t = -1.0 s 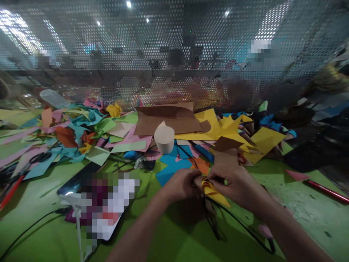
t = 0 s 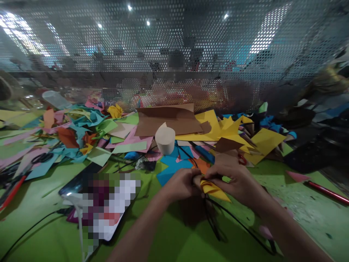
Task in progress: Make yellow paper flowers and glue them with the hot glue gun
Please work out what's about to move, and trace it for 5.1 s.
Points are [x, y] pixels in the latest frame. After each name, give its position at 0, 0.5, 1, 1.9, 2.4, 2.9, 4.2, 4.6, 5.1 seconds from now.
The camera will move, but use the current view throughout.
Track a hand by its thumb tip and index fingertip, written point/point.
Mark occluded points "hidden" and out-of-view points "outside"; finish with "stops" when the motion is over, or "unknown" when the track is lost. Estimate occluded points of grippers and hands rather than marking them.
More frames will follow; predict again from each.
folded yellow paper flower: [213, 189] [212, 188] [211, 187] [211, 187] [211, 187] [210, 191] [211, 178] stops
right hand: [210, 177]/[206, 179] [209, 177]/[204, 178] [209, 176]/[203, 177] [208, 176]/[202, 175] [208, 177]/[202, 179] [204, 176]/[200, 176] [211, 169]/[208, 170] stops

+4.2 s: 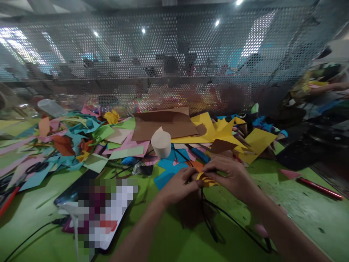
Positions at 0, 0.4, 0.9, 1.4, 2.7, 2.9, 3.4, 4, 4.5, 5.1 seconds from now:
folded yellow paper flower: [206, 180] [205, 181] [204, 180] [201, 178] [198, 178] [198, 178] [200, 179] stops
left hand: [203, 182]/[202, 179] [202, 182]/[200, 181] [199, 177]/[202, 180] [197, 174]/[199, 176] [194, 180]/[203, 175] [194, 178]/[202, 173] stops
right hand: [206, 171]/[202, 172] [206, 172]/[202, 174] [206, 172]/[202, 172] [206, 172]/[199, 171] [207, 178]/[198, 179] [208, 178]/[197, 179] [203, 181]/[196, 180] [202, 180]/[200, 181] stops

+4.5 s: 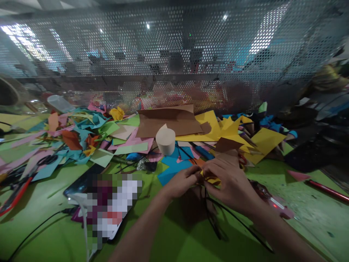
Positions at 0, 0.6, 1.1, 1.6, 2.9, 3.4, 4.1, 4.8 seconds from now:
left hand: [203, 175]/[205, 177] [200, 175]/[204, 177] [202, 175]/[203, 178] [200, 179]/[202, 178] [200, 186]/[203, 180] [200, 188]/[202, 180] [199, 183]/[199, 174] [196, 182]/[201, 172]
right hand: [208, 178]/[207, 178] [208, 179]/[205, 177] [208, 179]/[206, 177] [207, 178]/[206, 177] [207, 177]/[207, 176] [207, 177]/[209, 177] [208, 173]/[202, 175] [248, 172]/[242, 167]

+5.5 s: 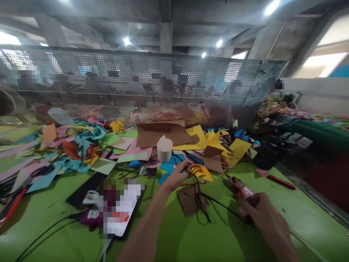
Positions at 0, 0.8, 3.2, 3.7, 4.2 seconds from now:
folded yellow paper flower: [201, 172] [200, 174] [203, 193] stops
pink hot glue gun: [245, 192] [250, 178] hidden hidden [234, 194]
left hand: [191, 176]/[194, 169] [190, 179]/[194, 171] [188, 192]/[201, 190] [190, 194]/[202, 190] [192, 194]/[200, 190]
right hand: [242, 197]/[250, 201] [250, 192]/[257, 200] unknown

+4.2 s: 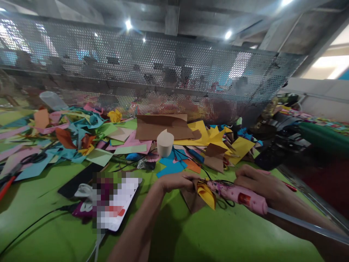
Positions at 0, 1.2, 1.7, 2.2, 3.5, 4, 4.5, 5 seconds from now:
folded yellow paper flower: [206, 194] [207, 190] [207, 188] [207, 187] [211, 188] stops
pink hot glue gun: [242, 197] [252, 191] [261, 195] [259, 199] [265, 201] stops
right hand: [241, 191]/[239, 193] [245, 196]/[245, 199] [255, 192]/[253, 202] [258, 204]/[269, 215] [214, 180]/[212, 177] [214, 179]/[212, 175] [214, 179]/[210, 174] [214, 179]/[206, 175]

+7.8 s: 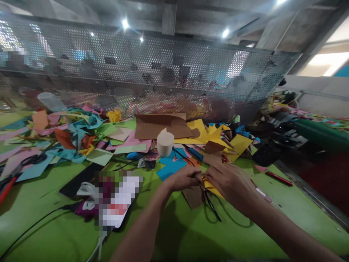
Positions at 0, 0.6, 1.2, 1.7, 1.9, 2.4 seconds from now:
right hand: [209, 174]/[212, 180] [209, 172]/[211, 181] [206, 171]/[207, 175] [206, 171]/[207, 177] [206, 170]/[207, 176] [205, 169]/[203, 169]

